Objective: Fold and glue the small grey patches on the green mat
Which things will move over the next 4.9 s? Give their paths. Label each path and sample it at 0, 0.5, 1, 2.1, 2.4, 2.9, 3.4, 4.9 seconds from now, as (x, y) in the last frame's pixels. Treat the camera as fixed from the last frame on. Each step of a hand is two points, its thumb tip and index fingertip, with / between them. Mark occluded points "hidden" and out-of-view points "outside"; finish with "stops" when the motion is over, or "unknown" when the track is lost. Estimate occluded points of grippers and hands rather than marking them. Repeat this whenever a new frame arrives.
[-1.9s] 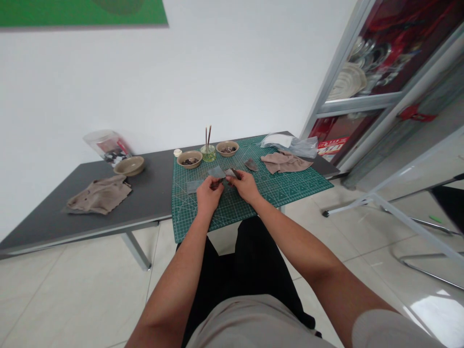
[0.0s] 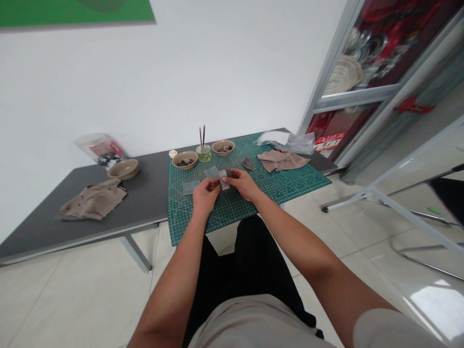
small grey patch with brown back: (224, 179) (222, 180) (223, 179) (223, 180) (224, 179) (226, 177) (228, 176) (249, 164)
left hand: (220, 186)/(221, 183) (218, 185)/(220, 184) (218, 184)/(218, 183) (221, 186)/(222, 186) (221, 187)/(222, 187) (222, 187)/(223, 186) (223, 188)/(222, 187) (215, 184)/(211, 184)
right hand: (222, 180)/(223, 177) (221, 180)/(220, 179) (222, 181)/(227, 178) (221, 181)/(223, 179) (221, 182)/(224, 179) (222, 181)/(226, 178) (224, 182)/(227, 179) (246, 168)/(251, 168)

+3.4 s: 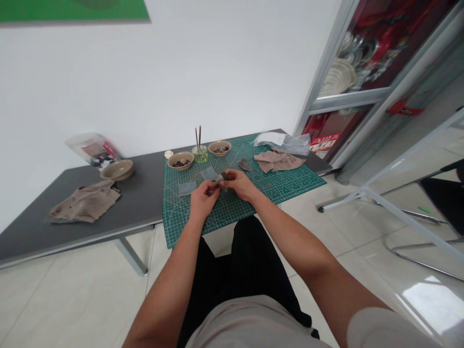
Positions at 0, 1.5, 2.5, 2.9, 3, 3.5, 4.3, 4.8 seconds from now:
small grey patch with brown back: (223, 178) (244, 165) (235, 135) (233, 160) (232, 160) (228, 166) stops
small dark brown stick-like piece: (213, 188) (203, 184) (203, 186) (205, 187) stops
left hand: (219, 189)/(218, 188) (211, 185)/(207, 185) (213, 186)/(208, 185) (214, 186)/(210, 185) (214, 187)/(210, 185) (215, 188)/(212, 187) (213, 184)/(210, 187) (213, 186)/(214, 188)
right hand: (220, 183)/(223, 180) (242, 169)/(247, 169) (238, 131)/(236, 131) (224, 169)/(224, 169) (223, 170)/(224, 169) (210, 181)/(207, 174) (210, 183)/(213, 182) (212, 182)/(213, 181)

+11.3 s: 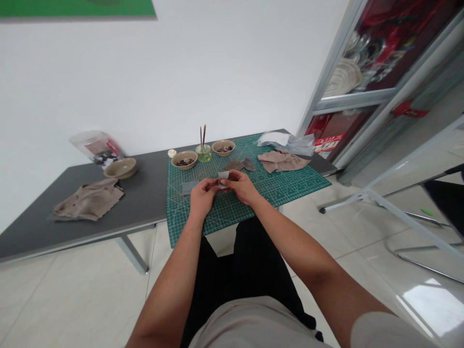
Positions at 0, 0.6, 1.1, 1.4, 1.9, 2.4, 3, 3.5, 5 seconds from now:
small grey patch: (223, 178) (223, 176) (222, 177) (221, 178) (230, 174) (235, 163) (203, 174) stops
small dark brown stick-like piece: (213, 185) (218, 187) (218, 187) (217, 187) (204, 182) (194, 189) (176, 187) (167, 186) (178, 186)
left hand: (218, 187)/(219, 182) (220, 188)/(220, 187) (219, 188)/(220, 188) (220, 189)/(221, 190) (211, 182)/(208, 182) (199, 190)/(198, 187) (184, 185)/(181, 182) (174, 183)/(170, 179) (184, 186)/(182, 179)
right hand: (221, 182)/(223, 178) (220, 182)/(223, 180) (221, 184)/(223, 180) (221, 184)/(224, 181) (230, 176)/(234, 176) (238, 163)/(241, 158) (207, 180)/(203, 173) (181, 201)/(181, 185) unknown

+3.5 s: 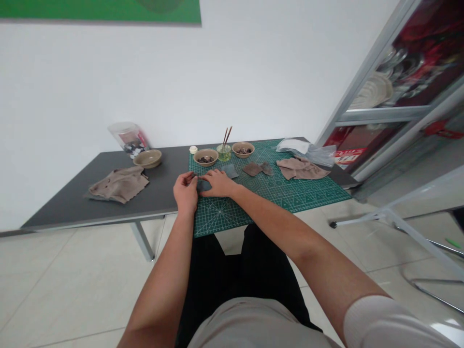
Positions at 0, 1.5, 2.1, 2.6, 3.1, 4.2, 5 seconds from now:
small grey patch: (204, 184) hidden (218, 182) stops
small dark brown stick-like piece: (189, 179) (199, 180) (205, 184) stops
left hand: (196, 177)/(193, 173) (205, 181)/(204, 175) (211, 185)/(210, 185) (213, 188)/(214, 188) stops

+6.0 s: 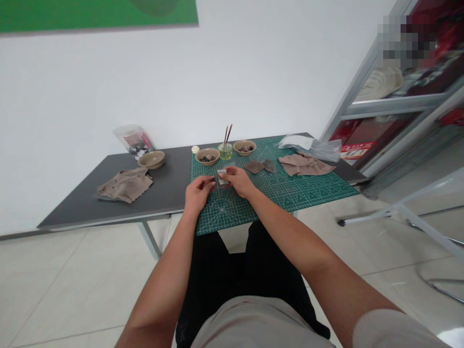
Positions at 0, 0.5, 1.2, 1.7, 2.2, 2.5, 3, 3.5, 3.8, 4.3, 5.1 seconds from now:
small grey patch: (223, 177) (217, 181) (222, 177) (219, 175) (217, 177) (221, 174) (213, 180) (211, 182) (211, 184) (213, 179) (205, 175)
small dark brown stick-like piece: (208, 182) (210, 186) (208, 182) (208, 183) (209, 184) (208, 183) (206, 182) (204, 183) (204, 183) (195, 182) (194, 182)
left hand: (214, 183)/(213, 179) (215, 188)/(215, 190) (214, 184)/(212, 183) (215, 184)/(211, 180) (216, 185)/(213, 181) (215, 184)/(211, 180) (214, 183)/(210, 180) (210, 182)/(210, 184) (209, 183)/(210, 185) (205, 179)/(202, 179) (199, 183)/(200, 178)
right hand: (219, 175)/(221, 173) (214, 184)/(216, 181) (217, 177)/(221, 177) (220, 174)/(225, 173) (219, 176)/(220, 176) (221, 175)/(223, 175) (216, 184)/(209, 178) (215, 184)/(207, 179) (215, 184)/(206, 179) (218, 179)/(212, 175) (211, 179)/(206, 176)

